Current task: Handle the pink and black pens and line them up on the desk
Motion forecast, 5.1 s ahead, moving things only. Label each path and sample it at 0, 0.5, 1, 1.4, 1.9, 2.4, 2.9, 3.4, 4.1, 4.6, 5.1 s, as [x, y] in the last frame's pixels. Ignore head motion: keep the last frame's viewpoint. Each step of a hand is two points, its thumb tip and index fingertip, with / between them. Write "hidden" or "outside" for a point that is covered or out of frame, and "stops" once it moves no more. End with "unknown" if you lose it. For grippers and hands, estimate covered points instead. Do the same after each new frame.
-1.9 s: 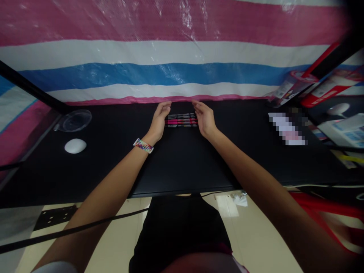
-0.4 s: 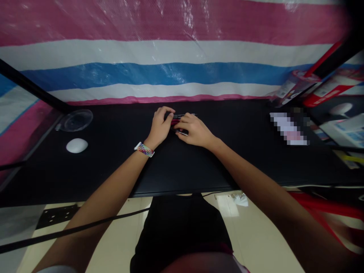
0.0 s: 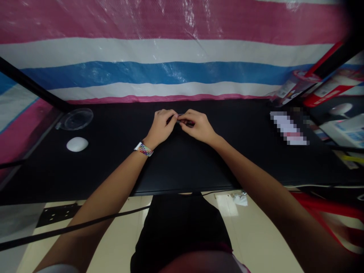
black pen: [181, 121] [179, 115] [180, 109] [178, 108] [180, 111] [179, 109] [180, 109] [180, 108] [182, 106] [183, 104] [181, 108]
left hand: [177, 115]/[179, 120] [177, 110]/[179, 114] [170, 107]/[171, 110] [172, 110]/[173, 107] [170, 105]/[171, 116] [171, 105]/[168, 108] [169, 105]/[166, 112] [165, 101]/[164, 112] [163, 107]/[164, 104] [162, 107]/[162, 104] [168, 108]/[168, 110]
right hand: [182, 125]/[176, 122] [184, 119]/[181, 117] [193, 107]/[191, 110] [195, 106]/[192, 107] [194, 111]/[193, 108] [194, 109]/[192, 107] [195, 109]/[192, 107] [195, 107]/[194, 106] [200, 106]/[198, 105] [204, 105]/[202, 104] [193, 109]/[193, 108]

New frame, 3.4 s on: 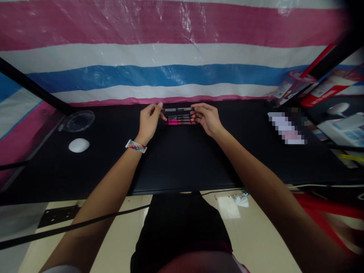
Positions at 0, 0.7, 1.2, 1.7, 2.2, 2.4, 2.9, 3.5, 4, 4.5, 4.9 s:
left hand: [164, 103]/[163, 113] [162, 109]/[163, 106] [161, 109]/[161, 106] [167, 109]/[168, 112] [170, 111]/[170, 104] [172, 113]/[168, 101] [168, 109]/[168, 116] [171, 112]/[171, 112] stops
right hand: [194, 108]/[192, 107] [198, 107]/[197, 106] [202, 106]/[200, 105] [191, 110]/[191, 109] [191, 110]/[190, 109] [191, 110]/[190, 109] [193, 111]/[191, 109] [202, 104]/[192, 103] [201, 106]/[195, 101] stops

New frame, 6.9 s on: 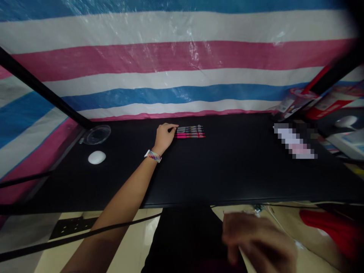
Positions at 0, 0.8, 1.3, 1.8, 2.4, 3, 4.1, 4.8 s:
pink pen: [191, 137] [191, 137] [191, 137] [190, 141] [192, 133] [190, 124] stops
left hand: [175, 128]/[180, 126] [177, 121]/[177, 117] [177, 125]/[177, 122] [179, 127]/[181, 124] [186, 130]/[187, 133] [180, 125]/[181, 125] [178, 122]/[178, 127] [172, 119]/[172, 133]
right hand: [232, 250]/[227, 248] [200, 123]/[198, 117] [191, 137]/[189, 138] [188, 143]/[186, 141] [193, 133]/[192, 128] [200, 123]/[199, 123] [201, 122]/[201, 123] [202, 122]/[202, 122]

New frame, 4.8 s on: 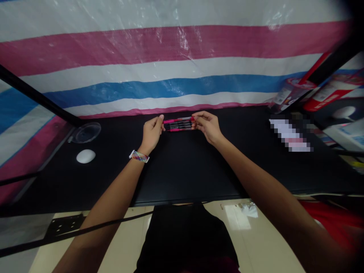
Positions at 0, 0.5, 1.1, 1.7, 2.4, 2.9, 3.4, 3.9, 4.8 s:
left hand: [162, 115]/[164, 129] [162, 117]/[163, 116] [171, 122]/[168, 122] [170, 122]/[167, 110] [171, 122]/[172, 121] [170, 121]/[170, 118] stops
right hand: [194, 117]/[194, 116] [201, 115]/[203, 113] [194, 119]/[194, 116] [192, 120]/[193, 117] [194, 120]/[194, 117] [198, 114]/[188, 114] [199, 114]/[189, 112] stops

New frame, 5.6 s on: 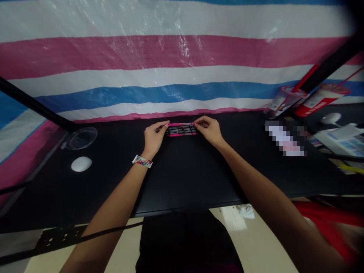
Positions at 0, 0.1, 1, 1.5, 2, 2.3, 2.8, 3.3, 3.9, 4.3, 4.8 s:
pink pen: [182, 135] [182, 135] [182, 135] [182, 135] [182, 135] [182, 135] [182, 135] [180, 143] [184, 134] [189, 134] [182, 127]
left hand: [168, 125]/[170, 122] [168, 124]/[170, 121] [167, 125]/[169, 123] [168, 126]/[171, 124] [170, 124]/[170, 117] [169, 120]/[171, 114] [172, 125]/[176, 122] [171, 128]/[173, 127] [178, 130]/[180, 135] [179, 128]/[178, 136] [174, 124]/[173, 132]
right hand: [195, 125]/[195, 124] [196, 124]/[194, 124] [193, 126]/[187, 124] [194, 126]/[188, 124] [195, 123]/[191, 117] [194, 120]/[190, 114] [193, 126]/[188, 121] [180, 143]/[178, 146] [182, 136]/[179, 135] [189, 125]/[185, 131] [191, 126]/[189, 125]

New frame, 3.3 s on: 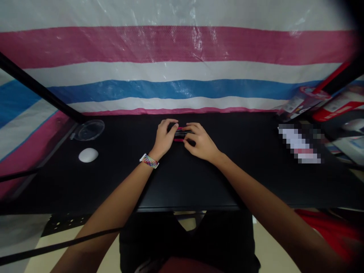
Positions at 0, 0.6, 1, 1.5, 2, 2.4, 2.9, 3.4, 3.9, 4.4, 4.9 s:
pink pen: [185, 140] [190, 131] [195, 132] [188, 125] [187, 125] [188, 124] [190, 122] [190, 120] [188, 122] stops
left hand: [176, 125]/[179, 123] [184, 127]/[185, 132] [185, 125]/[183, 133] [180, 120]/[178, 129] [176, 118]/[177, 128] [180, 122]/[176, 124] [179, 122]/[178, 123] [172, 119]/[173, 118] [175, 120]/[175, 125] [181, 125]/[177, 112] [179, 122]/[178, 119]
right hand: [185, 140]/[183, 144] [187, 133]/[184, 132] [196, 122]/[191, 128] [197, 123]/[195, 123] [195, 125]/[197, 122] [195, 124]/[197, 122] [199, 121]/[201, 119] [204, 119]/[205, 117] [199, 123]/[198, 120] stops

